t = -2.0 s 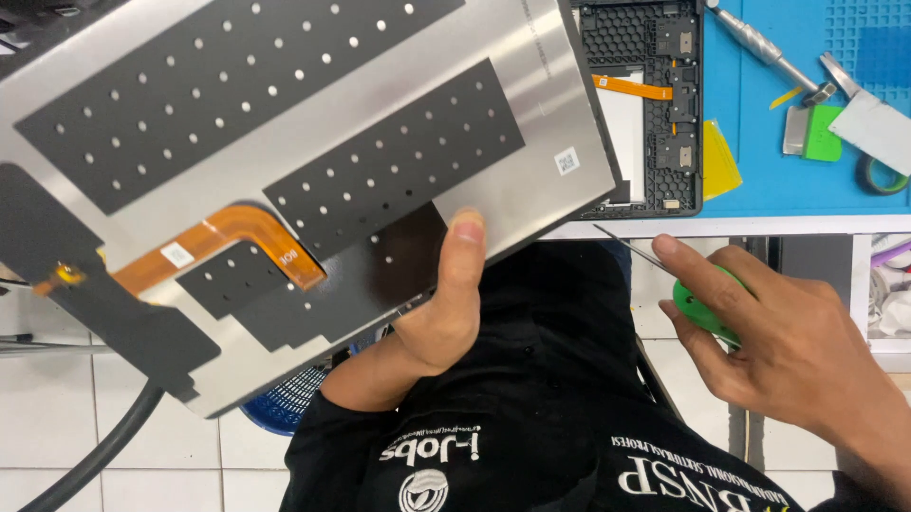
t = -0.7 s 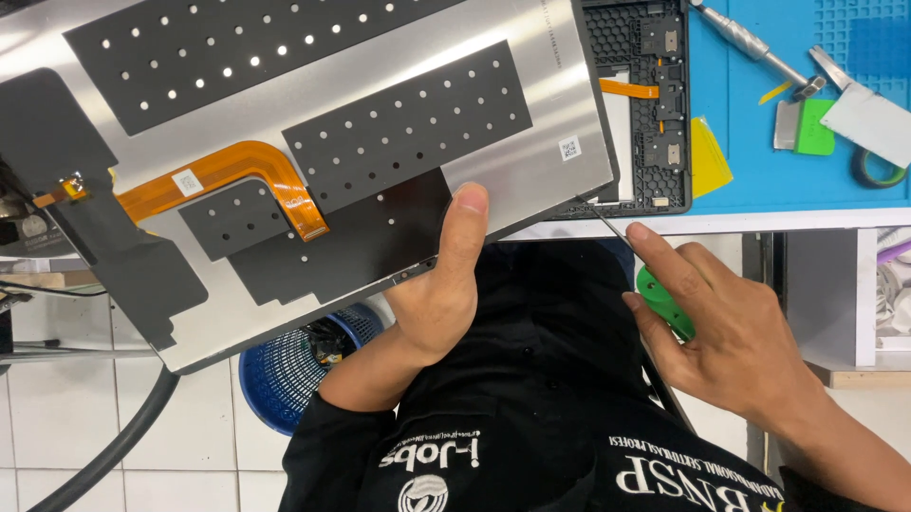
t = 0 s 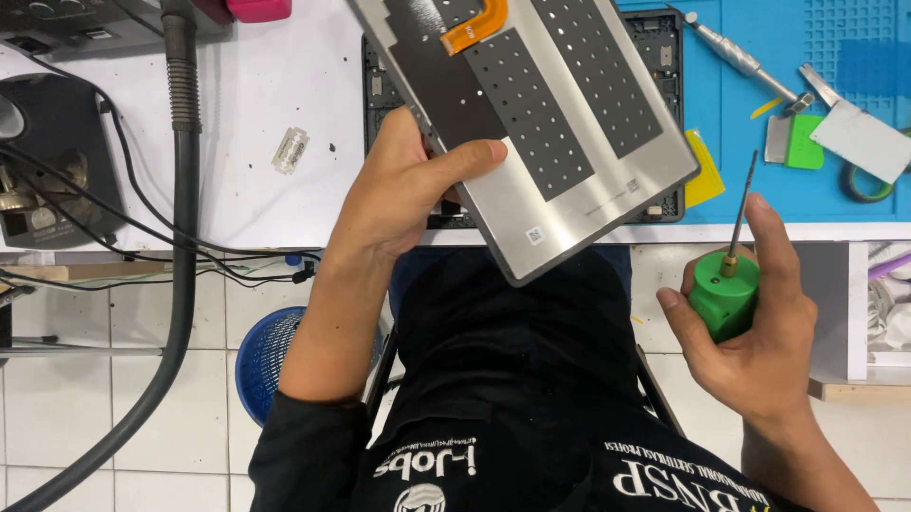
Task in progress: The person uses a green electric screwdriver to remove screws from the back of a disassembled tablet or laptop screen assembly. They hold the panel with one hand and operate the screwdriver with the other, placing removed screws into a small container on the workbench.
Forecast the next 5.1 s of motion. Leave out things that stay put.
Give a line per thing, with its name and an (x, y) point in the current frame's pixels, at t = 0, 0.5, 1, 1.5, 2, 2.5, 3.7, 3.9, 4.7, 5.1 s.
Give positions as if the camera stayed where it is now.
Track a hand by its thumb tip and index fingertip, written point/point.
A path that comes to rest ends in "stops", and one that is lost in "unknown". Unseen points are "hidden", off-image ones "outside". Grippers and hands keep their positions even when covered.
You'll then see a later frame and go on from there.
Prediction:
silver tablet screen panel with orange flex cable: (527, 92) (511, 84) (496, 106) (469, 112) (469, 112) (469, 112) (469, 112) (461, 134) (500, 132) (442, 149)
green electric screwdriver: (723, 292) (696, 290) (672, 295) (604, 321) (576, 342) (570, 350) (566, 323) (566, 322) (614, 303) (739, 284)
left hand: (504, 149)/(505, 110) (466, 126)/(407, 55) (425, 127)/(374, 63) (569, 231)/(567, 237) (487, 242)/(505, 248) (490, 265)/(486, 270) (406, 253)/(406, 280) (452, 258)/(472, 286) (508, 273)/(520, 232) (489, 236)/(478, 194)
right hand: (670, 289)/(756, 203) (649, 291)/(724, 202) (627, 296)/(686, 200) (563, 342)/(582, 236) (544, 369)/(548, 271) (537, 372)/(539, 276) (531, 306)/(516, 249) (534, 302)/(520, 240) (584, 297)/(597, 200) (693, 318)/(729, 173)

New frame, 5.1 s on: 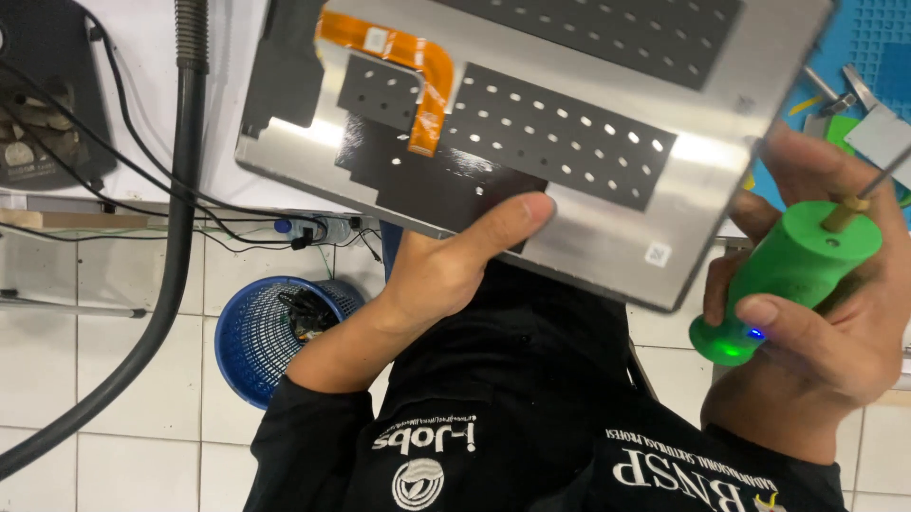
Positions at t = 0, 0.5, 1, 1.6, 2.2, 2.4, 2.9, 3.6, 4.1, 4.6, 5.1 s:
silver tablet screen panel with orange flex cable: (505, 100) (389, 70) (379, 76) (386, 76) (395, 67) (397, 66) (388, 71) (380, 74) (384, 69) (406, 63) (407, 61)
green electric screwdriver: (790, 273) (708, 282) (705, 283) (710, 285) (712, 281) (711, 279) (707, 288) (718, 282) (716, 279) (730, 274) (735, 275)
left hand: (540, 203)/(531, 157) (497, 140)/(470, 106) (493, 154)/(472, 127) (489, 167)/(459, 133) (484, 167)/(442, 118) (483, 160)/(438, 108) (485, 162)/(450, 126) (480, 163)/(445, 129) (478, 169)/(455, 149) (486, 172)/(446, 117) (479, 169)/(436, 108)
right hand: (738, 305)/(790, 157) (691, 300)/(691, 205) (697, 300)/(685, 206) (702, 301)/(692, 210) (712, 298)/(696, 205) (714, 297)/(696, 203) (702, 298)/(673, 221) (707, 296)/(676, 221) (708, 298)/(664, 231) (730, 292)/(670, 226) (735, 296)/(673, 224)

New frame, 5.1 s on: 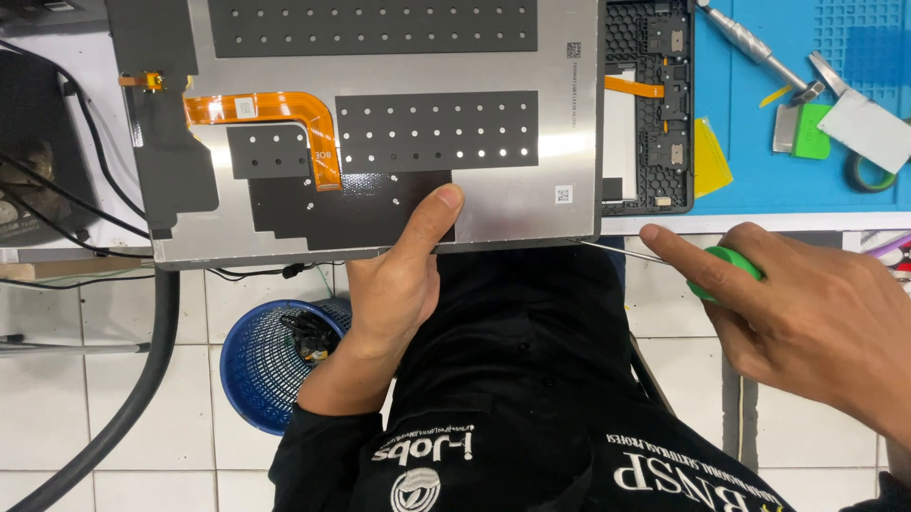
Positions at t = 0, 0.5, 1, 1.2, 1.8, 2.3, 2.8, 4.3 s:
silver tablet screen panel with orange flex cable: (363, 102) (374, 100) (375, 105) (375, 105) (379, 106) (379, 107) (382, 109) (506, 88)
green electric screwdriver: (723, 273) (737, 277) (739, 289) (738, 288) (737, 289) (741, 288) (731, 293) (814, 222)
left hand: (452, 194)/(404, 138) (453, 195)/(404, 140) (456, 201)/(409, 142) (455, 204)/(412, 145) (458, 205)/(420, 154) (457, 205)/(416, 150) (459, 207)/(427, 163) (466, 159)/(440, 77)
right hand: (726, 293)/(656, 226) (732, 296)/(664, 232) (734, 302)/(659, 251) (740, 296)/(659, 251) (740, 295)/(658, 249) (748, 293)/(661, 249) (734, 297)/(652, 256) (836, 165)/(814, 100)

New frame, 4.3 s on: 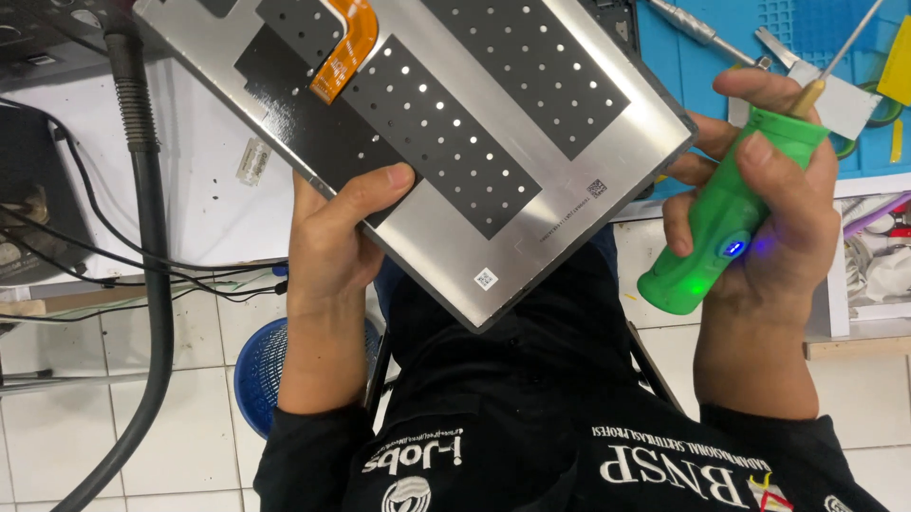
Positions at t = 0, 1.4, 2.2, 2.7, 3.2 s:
silver tablet screen panel with orange flex cable: (434, 107) (396, 98) (327, 131) (339, 122) (341, 124)
green electric screwdriver: (733, 206) (622, 282) (611, 279) (625, 277) (625, 277)
left hand: (402, 176)/(374, 102) (458, 169)/(464, 148) (435, 182)/(424, 150) (432, 197)/(423, 175) (434, 208)/(432, 179)
right hand: (738, 152)/(725, 91) (565, 294)/(589, 173) (595, 285)/(561, 221) (609, 281)/(573, 221) (619, 281)/(564, 233)

